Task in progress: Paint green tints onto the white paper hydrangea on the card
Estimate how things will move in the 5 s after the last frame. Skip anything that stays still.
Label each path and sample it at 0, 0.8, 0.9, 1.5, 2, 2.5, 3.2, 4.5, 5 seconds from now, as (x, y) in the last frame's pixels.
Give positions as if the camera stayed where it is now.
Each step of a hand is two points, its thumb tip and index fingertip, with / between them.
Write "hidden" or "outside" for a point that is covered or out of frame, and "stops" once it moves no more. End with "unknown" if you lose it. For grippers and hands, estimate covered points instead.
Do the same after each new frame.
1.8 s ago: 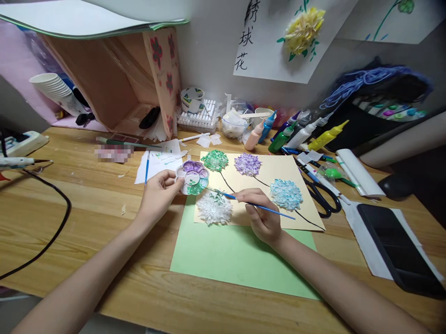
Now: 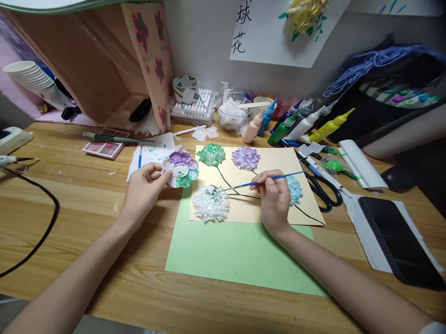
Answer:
thin blue paintbrush: (261, 182) (262, 182) (260, 181) (253, 188) (249, 186) (266, 183) (262, 182) (273, 187) (277, 189)
right hand: (266, 177)/(260, 182) (266, 177)/(259, 183) (265, 177)/(258, 183) (257, 187)/(246, 187) (256, 187)/(242, 186) (273, 176)/(264, 184) (271, 175)/(262, 183) (271, 183)/(258, 190) (274, 186)/(262, 193)

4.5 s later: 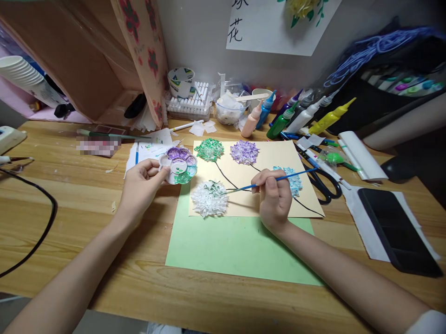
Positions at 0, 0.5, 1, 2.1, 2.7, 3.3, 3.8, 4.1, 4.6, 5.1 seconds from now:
flower-shaped paint palette: (178, 166) (179, 166) (179, 166) (179, 166) (186, 173) (178, 167) stops
thin blue paintbrush: (272, 180) (275, 182) (276, 192) (259, 217) (241, 208) (265, 191) (260, 192) (256, 192) (256, 194) (259, 196)
left hand: (173, 167)/(166, 171) (173, 168)/(167, 171) (174, 167)/(166, 171) (173, 170)/(167, 173) (181, 173)/(173, 178) (174, 169)/(167, 172) stops
right hand: (269, 176)/(256, 184) (272, 179)/(261, 187) (269, 191)/(258, 196) (251, 211)/(239, 217) (240, 209)/(227, 208) (261, 191)/(255, 193) (252, 192)/(245, 195) (252, 193)/(243, 195) (251, 196)/(243, 198) (252, 196)/(243, 200)

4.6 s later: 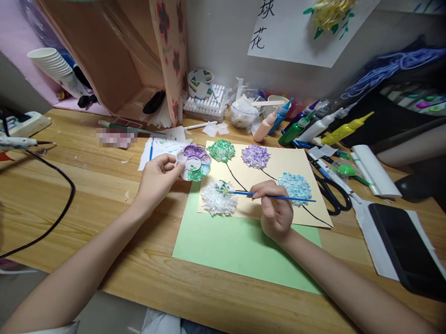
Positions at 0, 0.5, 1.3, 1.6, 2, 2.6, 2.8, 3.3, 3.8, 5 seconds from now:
flower-shaped paint palette: (194, 163) (194, 164) (198, 167) (198, 167) (197, 167) (197, 165) (196, 165) (197, 165) (197, 166) (187, 157)
thin blue paintbrush: (269, 196) (272, 198) (250, 199) (254, 200) (254, 202) (257, 200) (262, 203) (258, 201) (259, 202) (259, 188)
right hand: (263, 197)/(255, 198) (265, 198)/(256, 200) (252, 203)/(243, 198) (254, 203)/(245, 198) (254, 205)/(244, 200) (257, 204)/(248, 200) (260, 206)/(253, 201) (257, 203)/(249, 199) (259, 204)/(251, 200) (259, 188)/(252, 191)

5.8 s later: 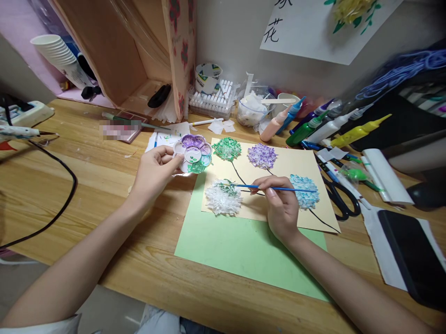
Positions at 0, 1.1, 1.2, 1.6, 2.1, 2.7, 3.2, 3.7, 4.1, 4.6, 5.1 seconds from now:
flower-shaped paint palette: (193, 154) (194, 155) (194, 156) (200, 161) stops
thin blue paintbrush: (269, 187) (265, 189) (275, 189) (256, 192) (270, 187) (270, 189) (274, 192) (281, 197) (278, 198) (275, 198) (269, 197)
left hand: (187, 156)/(179, 160) (188, 158)/(180, 160) (189, 158)/(181, 160) (195, 163)/(187, 165) stops
right hand: (268, 187)/(262, 189) (268, 187)/(261, 189) (271, 189)/(266, 190) (259, 197)/(248, 193) (277, 188)/(268, 190) (271, 189)/(264, 194) (273, 190)/(266, 195) (275, 195)/(265, 200) (274, 196)/(264, 201) (271, 197)/(261, 202) (273, 199)/(261, 198)

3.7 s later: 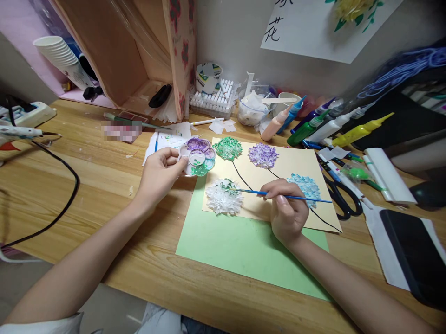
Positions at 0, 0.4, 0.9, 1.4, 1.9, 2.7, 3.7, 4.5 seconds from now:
thin blue paintbrush: (282, 196) (279, 197) (276, 197) (270, 196) (256, 196) (282, 197) (279, 195) (286, 199)
right hand: (275, 194)/(266, 199) (275, 195)/(265, 200) (272, 196)/(262, 201) (274, 198)/(262, 197) (263, 201)/(248, 196) (279, 194)/(270, 198) (277, 194)/(267, 199) (282, 196)/(272, 200)

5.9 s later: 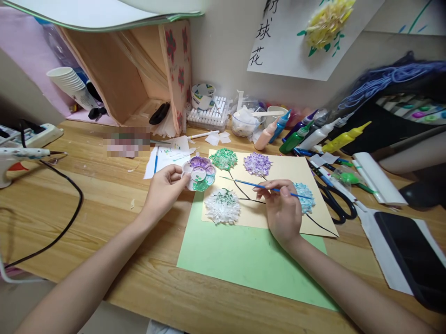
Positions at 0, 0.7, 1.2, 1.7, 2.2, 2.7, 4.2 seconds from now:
thin blue paintbrush: (268, 188) (247, 203) (246, 202) (261, 203) (275, 200) (271, 200) (268, 203)
right hand: (280, 188)/(269, 189) (257, 206)/(243, 205) (253, 205)/(241, 204) (274, 205)/(258, 205) (281, 195)/(268, 204) (280, 196)/(266, 204) (275, 200)/(261, 206)

